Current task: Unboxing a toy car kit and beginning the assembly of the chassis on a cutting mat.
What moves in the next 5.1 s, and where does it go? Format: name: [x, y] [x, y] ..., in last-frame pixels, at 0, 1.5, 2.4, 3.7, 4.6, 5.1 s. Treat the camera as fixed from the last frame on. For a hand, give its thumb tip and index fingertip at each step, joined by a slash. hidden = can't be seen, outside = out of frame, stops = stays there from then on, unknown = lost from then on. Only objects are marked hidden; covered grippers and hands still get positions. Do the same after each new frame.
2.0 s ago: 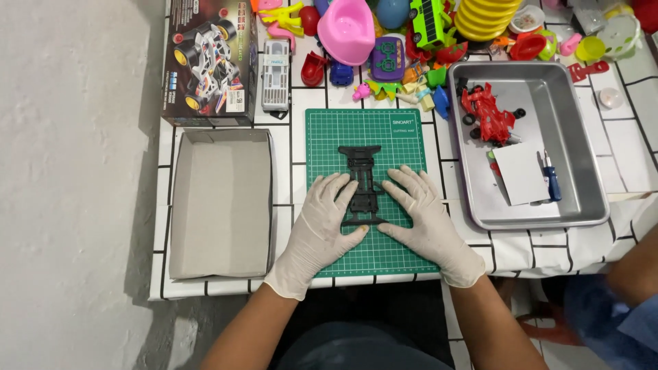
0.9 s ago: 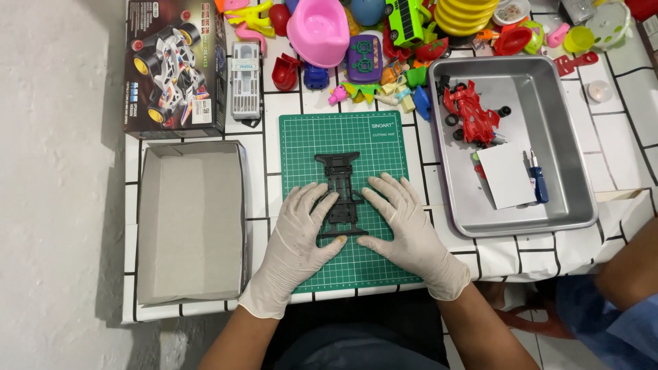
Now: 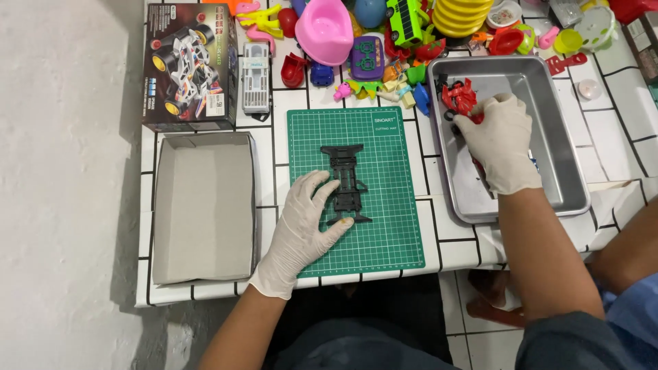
red toy car body shell: [461, 101] [397, 170] [379, 177] stops
small black wheel with tire: [451, 120] [451, 120] [451, 120] [450, 117] [384, 194] [357, 201]
left hand: [354, 221]/[337, 182] [348, 221]/[338, 187] [348, 224]/[339, 186] [337, 207]/[331, 183] [364, 202]/[361, 178] [355, 208]/[353, 187]
right hand: [456, 120]/[475, 118] [416, 179]/[408, 173] [382, 210]/[385, 179] [450, 132]/[447, 112] [377, 202]/[373, 182] [366, 211]/[366, 200]

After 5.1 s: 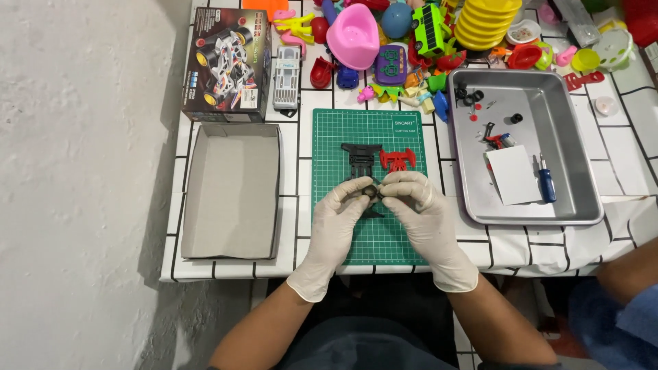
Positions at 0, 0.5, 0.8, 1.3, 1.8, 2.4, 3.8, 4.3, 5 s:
small black wheel with tire: [374, 191] [376, 194] [377, 198] [384, 203] [391, 206] [388, 205] [403, 128] stops
left hand: [371, 198]/[370, 179] [372, 198]/[371, 181] [376, 201]/[376, 185] [387, 212]/[384, 191] [391, 214]/[389, 197] [389, 211]/[389, 200] [350, 133]/[347, 124] stops
right hand: [382, 201]/[383, 190] [383, 205]/[388, 192] [379, 208]/[385, 197] [385, 211]/[389, 185] [386, 216]/[392, 194] [385, 213]/[389, 198] [402, 136]/[397, 128] [442, 116]/[436, 105] [468, 105]/[459, 93]

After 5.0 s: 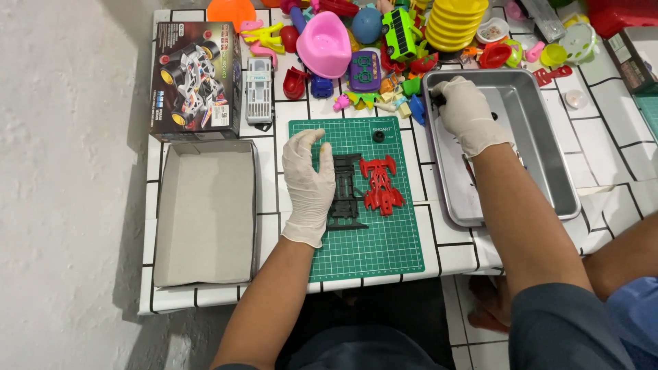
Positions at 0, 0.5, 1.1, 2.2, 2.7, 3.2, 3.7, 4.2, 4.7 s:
small black wheel with tire: [438, 99] [439, 96] hidden [345, 150] [357, 149] [349, 150] [349, 151] stops
left hand: [325, 144]/[324, 134] [325, 144]/[324, 134] [341, 147]/[338, 138] [342, 149]/[342, 138] [357, 158]/[353, 139] [347, 156]/[343, 136] [344, 152]/[344, 140] [346, 151]/[347, 144] [347, 151]/[347, 137]
right hand: [444, 106]/[435, 95] [447, 104]/[443, 93] [345, 154]/[333, 139] [347, 155]/[353, 137] [353, 152]/[358, 130] [356, 152]/[355, 135] [353, 152]/[352, 141] [356, 153]/[354, 145] [362, 145]/[359, 139]

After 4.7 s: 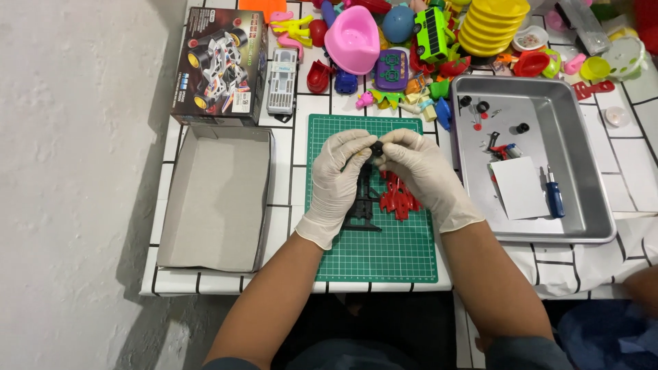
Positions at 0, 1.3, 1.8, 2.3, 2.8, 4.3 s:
small black wheel with tire: [376, 149] [402, 136] stops
small black wheel with tire: [475, 105] [475, 105] [475, 105] [475, 105] [475, 105] [436, 96]
left hand: [369, 147]/[371, 132] [343, 139]/[348, 122] [340, 141]/[346, 125] [340, 139]/[347, 123] [340, 138]/[347, 123] [349, 139]/[351, 123]
right hand: [384, 144]/[381, 138] [401, 131]/[407, 124] [401, 131]/[410, 124] [401, 131]/[404, 118] [407, 124]/[411, 118] [438, 106]/[434, 82]

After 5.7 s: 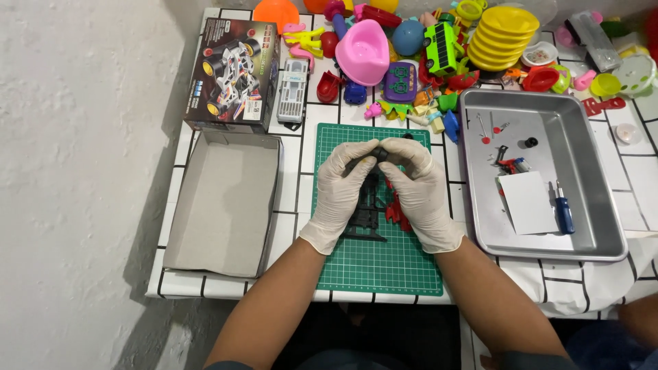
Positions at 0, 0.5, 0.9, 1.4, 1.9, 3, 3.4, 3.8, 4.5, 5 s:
small black wheel with tire: [378, 154] [380, 155] [378, 156] [373, 152] [377, 153] [379, 153] [379, 159] [384, 160] [418, 148] [420, 151]
left hand: [373, 157]/[374, 141] [375, 160]/[375, 142] [380, 165]/[374, 142] [370, 157]/[371, 140] [376, 157]/[374, 144] [377, 155]/[370, 141] [374, 156]/[374, 148] [377, 160]/[381, 149] [356, 154]/[358, 133] [357, 154]/[361, 134]
right hand: [379, 161]/[387, 144] [379, 163]/[388, 146] [377, 163]/[387, 148] [379, 158]/[385, 137] [382, 158]/[382, 149] [395, 148]/[382, 147] [391, 151]/[382, 144] [387, 163]/[387, 151] [420, 155]/[415, 138] [434, 152]/[431, 131]

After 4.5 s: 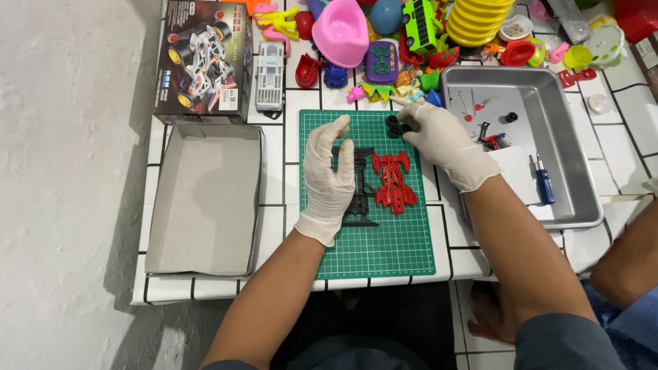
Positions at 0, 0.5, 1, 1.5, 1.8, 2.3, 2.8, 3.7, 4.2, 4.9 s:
small black wheel with tire: [510, 117] [510, 117] [512, 117] [538, 143] [531, 159] [522, 173] [532, 166] [508, 146] [454, 141] [356, 132]
white sticker sheet: [516, 175] [516, 175] [516, 175] [516, 175] [516, 175] [506, 190] [472, 193] stops
left hand: [345, 139]/[346, 117] [346, 139]/[349, 118] [351, 140]/[354, 124] [351, 140]/[356, 125] [352, 141]/[356, 126] [350, 144]/[356, 128] [349, 144]/[357, 129] [352, 141]/[360, 129] [355, 142]/[355, 127] [351, 135]/[346, 120]
right hand: [406, 137]/[401, 119] [421, 132]/[417, 112] [512, 117]/[509, 110] [530, 137]/[530, 140] [523, 147]/[520, 157] [514, 165]/[509, 177] [530, 153]/[524, 157] [496, 156]/[499, 142] [358, 150]/[352, 135] [389, 128]/[398, 108]

